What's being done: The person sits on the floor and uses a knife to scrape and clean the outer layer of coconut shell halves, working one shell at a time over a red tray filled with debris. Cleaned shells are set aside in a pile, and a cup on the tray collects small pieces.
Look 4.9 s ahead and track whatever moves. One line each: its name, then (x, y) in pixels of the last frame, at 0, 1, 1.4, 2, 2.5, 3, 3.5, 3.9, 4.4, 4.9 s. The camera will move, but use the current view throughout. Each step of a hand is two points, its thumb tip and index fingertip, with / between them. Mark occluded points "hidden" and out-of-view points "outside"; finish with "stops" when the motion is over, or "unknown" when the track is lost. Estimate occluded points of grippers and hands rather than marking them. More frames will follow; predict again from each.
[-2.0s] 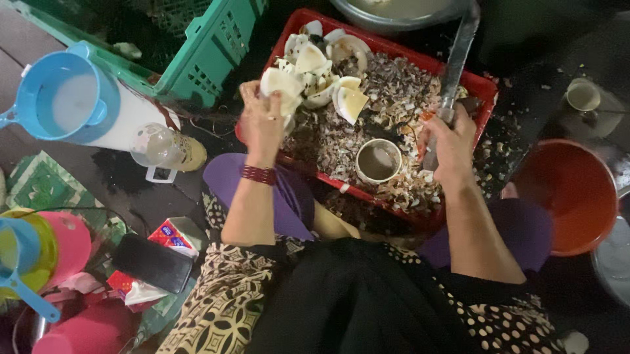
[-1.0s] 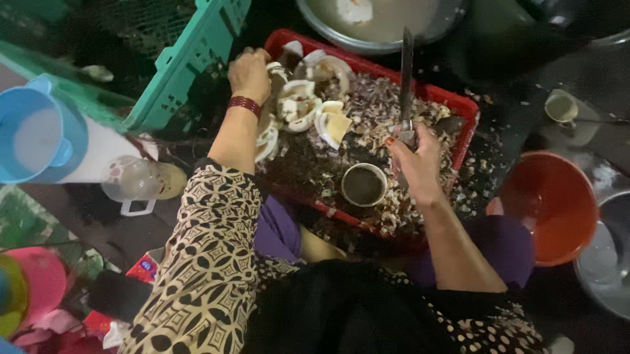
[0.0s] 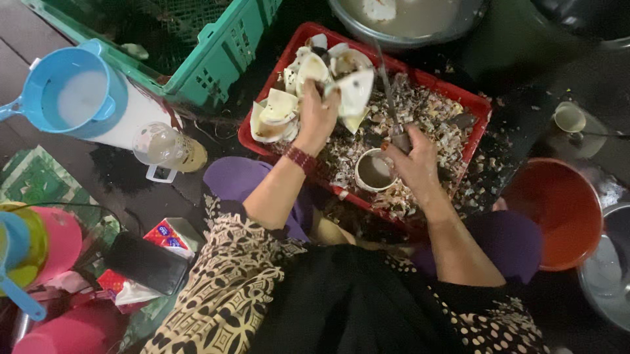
long knife: (390, 101) (371, 110) (366, 106) (356, 101) (353, 100) (466, 75) (452, 105) (476, 117) (452, 96) (436, 102)
white spotted coconut piece: (354, 93) (351, 66) stops
large white coconut piece: (312, 71) (309, 74) (274, 47) (349, 79) (348, 89) (382, 117) (385, 130) (369, 143) (352, 100) (290, 74)
left hand: (338, 87)/(323, 78) (301, 58)/(292, 50) (252, 65)/(247, 30) (325, 90)/(320, 85) (325, 96)/(314, 91) (361, 129)/(352, 118) (363, 140)/(362, 126) (372, 146)/(372, 133) (342, 104)/(339, 89) (291, 75)/(281, 77)
right hand: (386, 146)/(395, 140) (379, 150)/(390, 135) (375, 149)/(384, 133) (369, 148)/(382, 133) (373, 145)/(381, 134) (417, 123)/(438, 102) (421, 134)/(438, 118) (448, 133)/(457, 117) (423, 131)/(434, 123) (415, 142)/(424, 130)

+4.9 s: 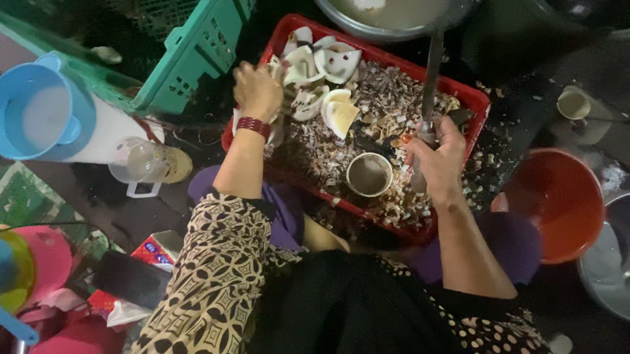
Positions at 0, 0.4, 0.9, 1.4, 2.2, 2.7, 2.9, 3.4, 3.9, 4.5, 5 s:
long knife: (430, 96) (426, 86) (419, 88) (419, 92) (401, 92) (424, 92) (415, 93) (429, 118) (436, 104) (411, 94) (438, 113)
brown-skinned coconut half: hidden hidden hidden (311, 25) (360, 121) (369, 109) (374, 117) (354, 108) (356, 105) (349, 106) (358, 107)
coconut wedge: hidden hidden hidden hidden hidden hidden hidden (402, 108) (383, 87) (359, 61) (359, 61)
left hand: (277, 70)/(266, 71) (309, 41)/(302, 32) (317, 55)/(311, 49) (294, 21)/(300, 4) (343, 109)/(344, 89) (357, 115)/(344, 95) (351, 124)/(343, 109) (342, 114)/(346, 103) (344, 94)/(336, 81) (363, 133)/(357, 103) (332, 108)/(340, 99)
right hand: (409, 139)/(418, 127) (407, 141)/(415, 130) (400, 143)/(408, 131) (399, 137)/(408, 126) (378, 131)/(392, 114) (388, 128)/(406, 108) (383, 131)/(400, 108) (401, 121)/(410, 111) (404, 127)/(415, 113) (407, 139)/(418, 118) (439, 135)/(441, 126)

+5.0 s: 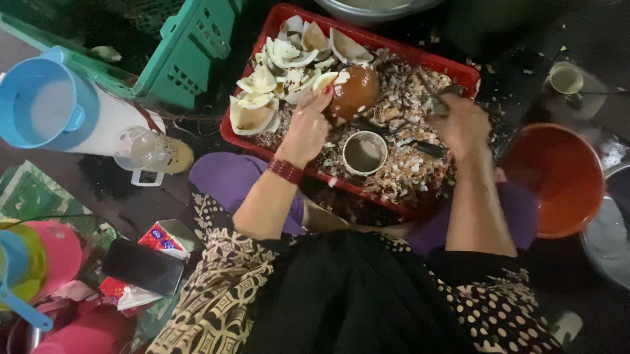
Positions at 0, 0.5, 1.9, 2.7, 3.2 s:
long knife: (429, 90) (422, 78) (421, 103) stops
small black peeler: (423, 148) (423, 148) hidden (396, 130) (405, 107)
brown-skinned coconut half: (352, 91) (350, 102) (394, 102) (352, 113) (365, 127)
left hand: (327, 94)/(334, 85) (318, 105)/(334, 95) (368, 134)/(374, 108) (345, 140)/(347, 123) (364, 146)/(360, 134)
right hand: (434, 117)/(436, 108) (437, 110)/(442, 92) (413, 110)/(399, 98) (411, 153)/(403, 123) (402, 120)/(395, 110)

